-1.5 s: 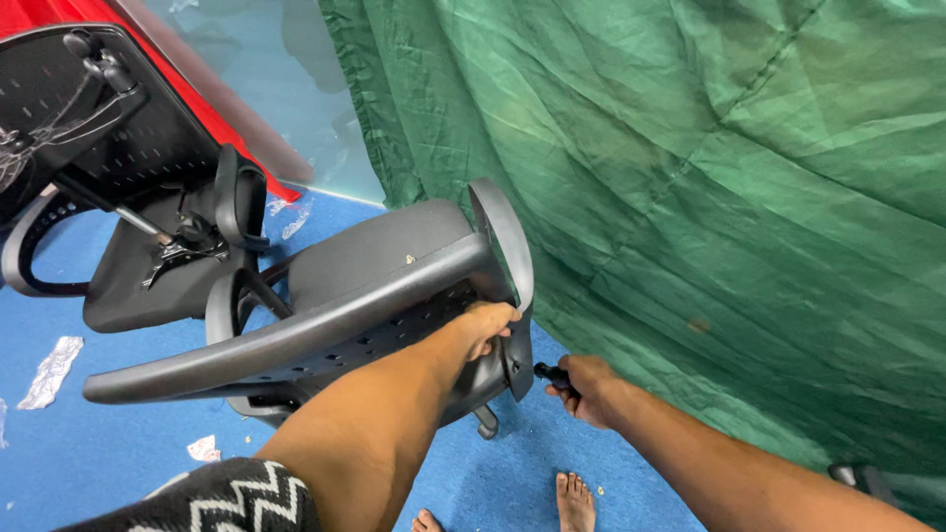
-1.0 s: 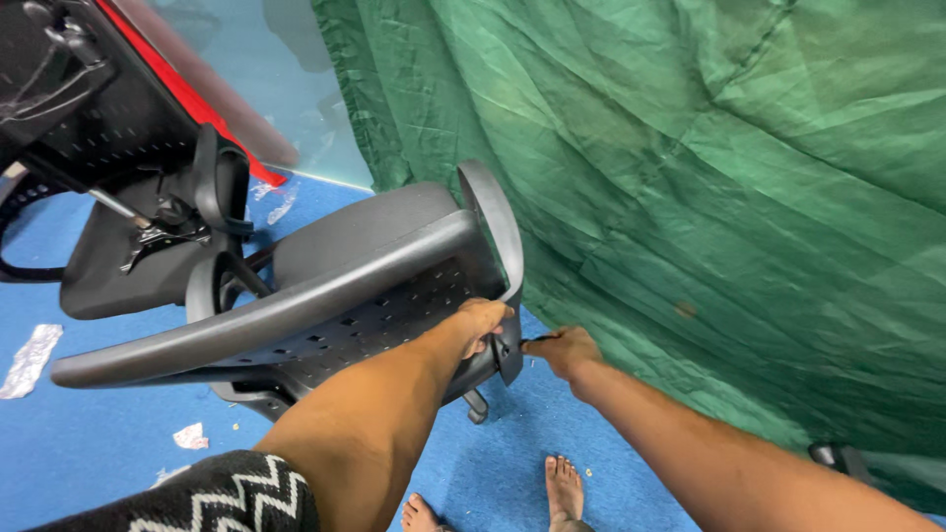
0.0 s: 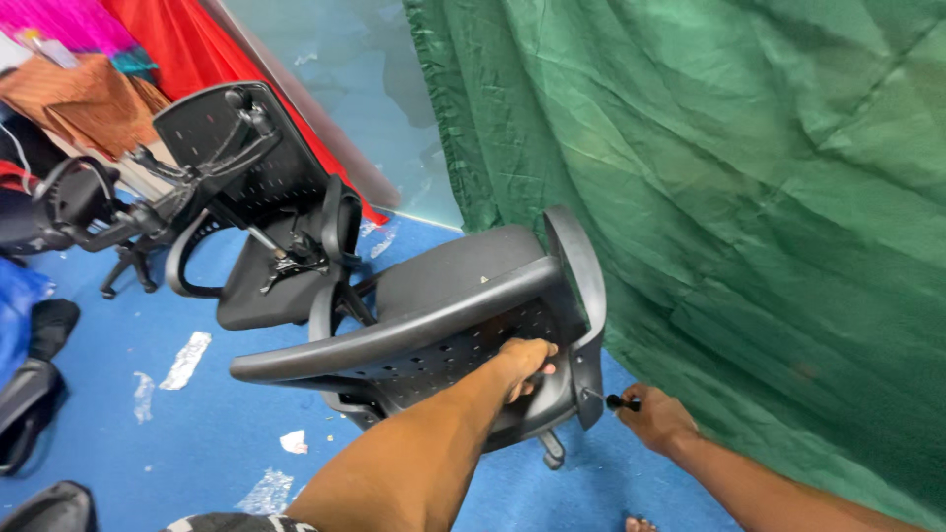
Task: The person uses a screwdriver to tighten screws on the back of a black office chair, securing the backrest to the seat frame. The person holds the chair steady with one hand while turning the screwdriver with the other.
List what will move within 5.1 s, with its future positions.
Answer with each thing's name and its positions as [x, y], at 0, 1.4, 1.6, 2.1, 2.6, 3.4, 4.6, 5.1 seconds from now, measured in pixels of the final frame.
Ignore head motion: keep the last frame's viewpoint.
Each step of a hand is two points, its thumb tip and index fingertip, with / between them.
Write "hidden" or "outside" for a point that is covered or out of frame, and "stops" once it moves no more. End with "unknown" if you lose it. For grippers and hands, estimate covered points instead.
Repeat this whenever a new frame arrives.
black office chair: [443, 347] [435, 337] [436, 348] [446, 352] [443, 364] [450, 360] [409, 373] [413, 378]
black-handled screwdriver: [618, 402] [615, 411] [620, 414] [606, 410] [593, 398] [596, 400] [468, 445] [297, 502]
left hand: [554, 346]/[549, 354] [587, 355]/[584, 355] [579, 332]/[573, 339] [526, 320]/[530, 340] [495, 331]/[496, 348] [456, 357]/[459, 365] [311, 392]/[304, 370] [316, 389]/[310, 361]
right hand: [620, 413]/[627, 405] [621, 441]/[639, 422] [617, 404]/[631, 431] [599, 429]/[626, 425] [591, 413]/[611, 409] [588, 412]/[613, 425] [459, 438]/[467, 459] [283, 513]/[300, 521]

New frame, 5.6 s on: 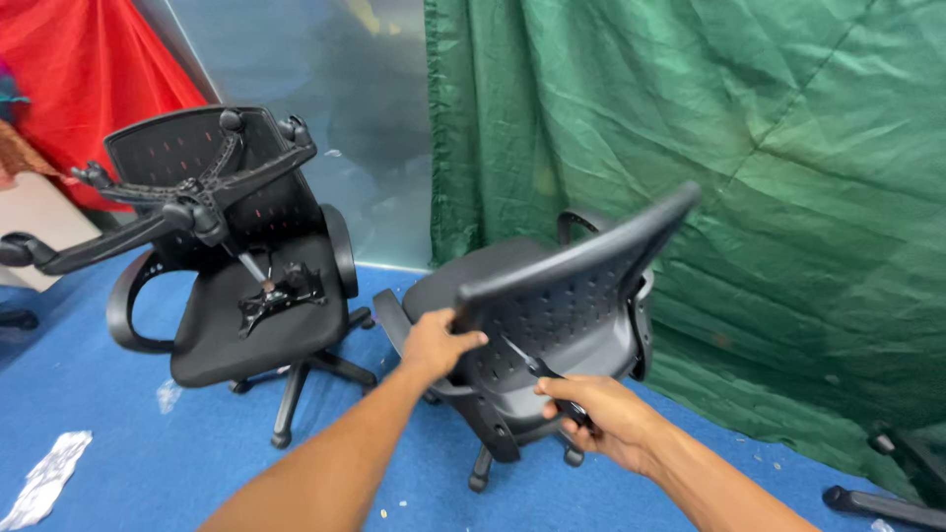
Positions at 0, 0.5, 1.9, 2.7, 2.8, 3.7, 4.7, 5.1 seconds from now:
black office chair: [540, 325] [524, 317] [541, 311] [533, 313] [533, 319] [535, 323] [523, 296] [524, 301]
black-handled screwdriver: [547, 377] [605, 379] [674, 365] [671, 378] [674, 382] [663, 418] [672, 380] [675, 382]
left hand: [484, 336]/[471, 317] [475, 322]/[460, 308] [647, 308]/[628, 300] [645, 326]/[622, 316] [643, 330]/[629, 333] [636, 345]/[625, 347] [636, 336]/[627, 321] [632, 332]/[623, 316]
right hand: [549, 385]/[543, 394] [596, 380]/[597, 388] [667, 369]/[684, 389] [665, 390]/[675, 402] [669, 396]/[680, 408] [656, 427]/[667, 444] [680, 385]/[680, 396] [680, 384]/[685, 400]

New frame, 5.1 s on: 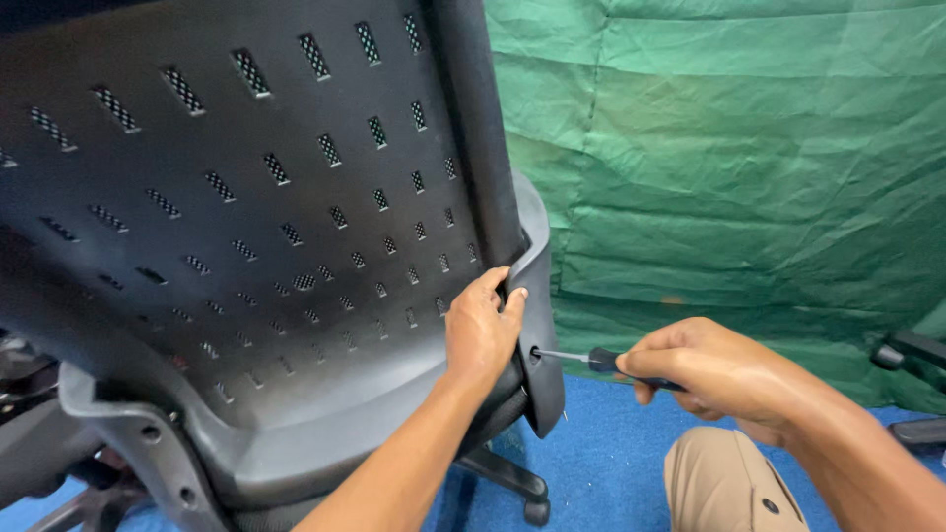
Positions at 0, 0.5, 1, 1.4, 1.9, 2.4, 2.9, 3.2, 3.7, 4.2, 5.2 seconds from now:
black office chair: [303, 281] [365, 277] [366, 274] [334, 276] [328, 276] [325, 276] [326, 272] [322, 283] [329, 276] stops
black-handled screwdriver: [606, 361] [617, 356] [615, 350] [620, 345] [631, 371] [627, 399] [627, 397] [634, 412] [625, 408] [623, 380] [612, 392]
left hand: [524, 294]/[505, 272] [545, 297]/[532, 276] [544, 296]/[530, 285] [542, 289]/[525, 272] [542, 313]/[525, 283] [537, 323]/[521, 278] [540, 321]/[524, 275] [537, 320]/[525, 279] [540, 316]/[526, 276] [541, 315]/[523, 266] [534, 313]/[513, 262]
right hand: [614, 362]/[638, 394] [638, 377]/[648, 382] [632, 365]/[649, 365] [644, 360]/[656, 354] [649, 390]/[650, 386] [654, 406]/[648, 435] [644, 414]/[649, 441] [656, 413]/[637, 441] [653, 413]/[624, 441] [639, 402]/[642, 381] [631, 442]/[619, 377]

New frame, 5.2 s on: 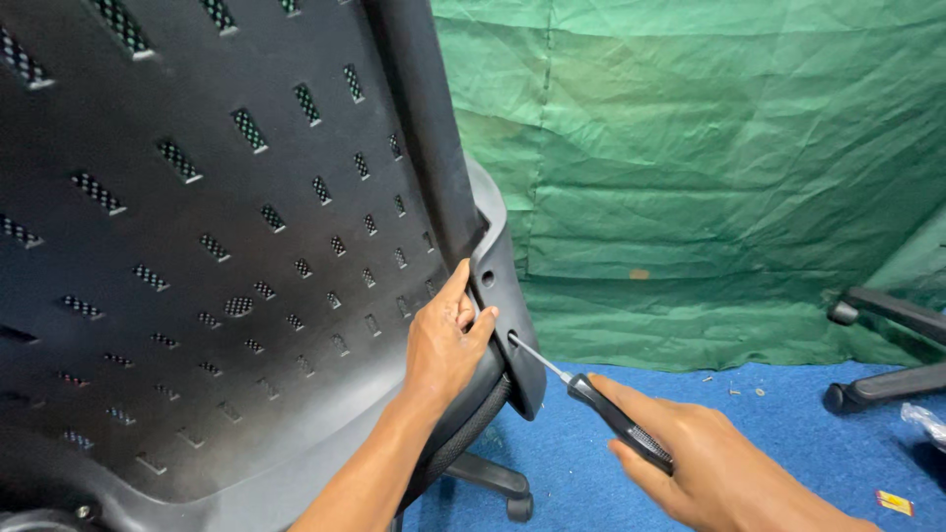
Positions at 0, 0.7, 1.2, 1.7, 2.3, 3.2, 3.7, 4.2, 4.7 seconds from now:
black office chair: [239, 306] [250, 303] [281, 351] [293, 372] [300, 393] [266, 218] [259, 229] [259, 239] [254, 244]
black-handled screwdriver: [591, 396] [618, 381] [611, 371] [609, 377] [611, 368] [614, 387] [608, 389] [612, 381] [617, 387]
left hand: [494, 315]/[464, 261] [543, 277]/[525, 219] [507, 268]/[490, 205] [504, 252]/[496, 196] [503, 252]/[496, 193] [510, 262]/[502, 202] [511, 264]/[505, 205] [508, 265]/[505, 203] [508, 265]/[503, 211]
right hand: [620, 450]/[598, 377] [652, 374]/[616, 424] [648, 375]/[618, 401] [627, 397]/[635, 376] [622, 401]/[625, 359] [650, 400]/[634, 392] [634, 414]/[613, 412] [632, 413]/[628, 361] [645, 417]/[638, 386]

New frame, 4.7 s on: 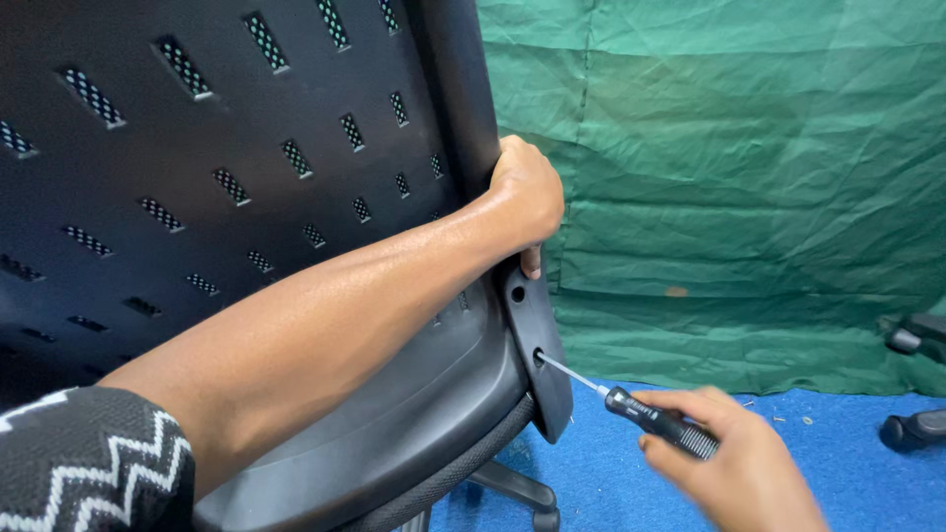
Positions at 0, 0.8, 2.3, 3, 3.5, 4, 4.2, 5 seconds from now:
left hand: [520, 276]/[519, 223] [521, 270]/[520, 221] [522, 277]/[526, 220] [507, 256]/[506, 212] [519, 268]/[513, 205] stops
right hand: [655, 440]/[650, 407] [621, 413]/[627, 380] [642, 435]/[672, 393] [637, 452]/[628, 388] [628, 414]/[637, 404] [700, 373]/[644, 402] [669, 387]/[639, 417] [646, 396]/[666, 400]

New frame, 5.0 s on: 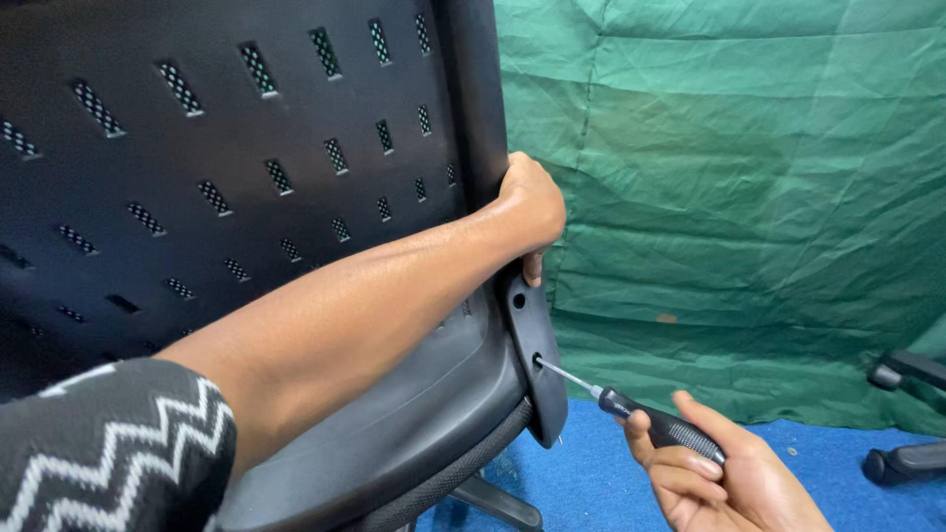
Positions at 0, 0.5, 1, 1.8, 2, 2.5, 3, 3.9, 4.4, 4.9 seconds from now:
black office chair: [300, 251] [304, 251] [298, 264] [296, 270] [302, 267] [298, 267] [300, 270] stops
black-handled screwdriver: [627, 409] [633, 400] [610, 415] [612, 414] [629, 416] [610, 420] [629, 429] [622, 410] [620, 411] [637, 395]
right hand: [643, 415]/[663, 422] [688, 381]/[663, 424] [635, 430]/[624, 407] [637, 443]/[640, 386] [651, 448]/[664, 405] [630, 441]/[639, 435] [687, 412]/[625, 455] [654, 411]/[663, 403] [648, 436]/[642, 404] [660, 400]/[667, 388]

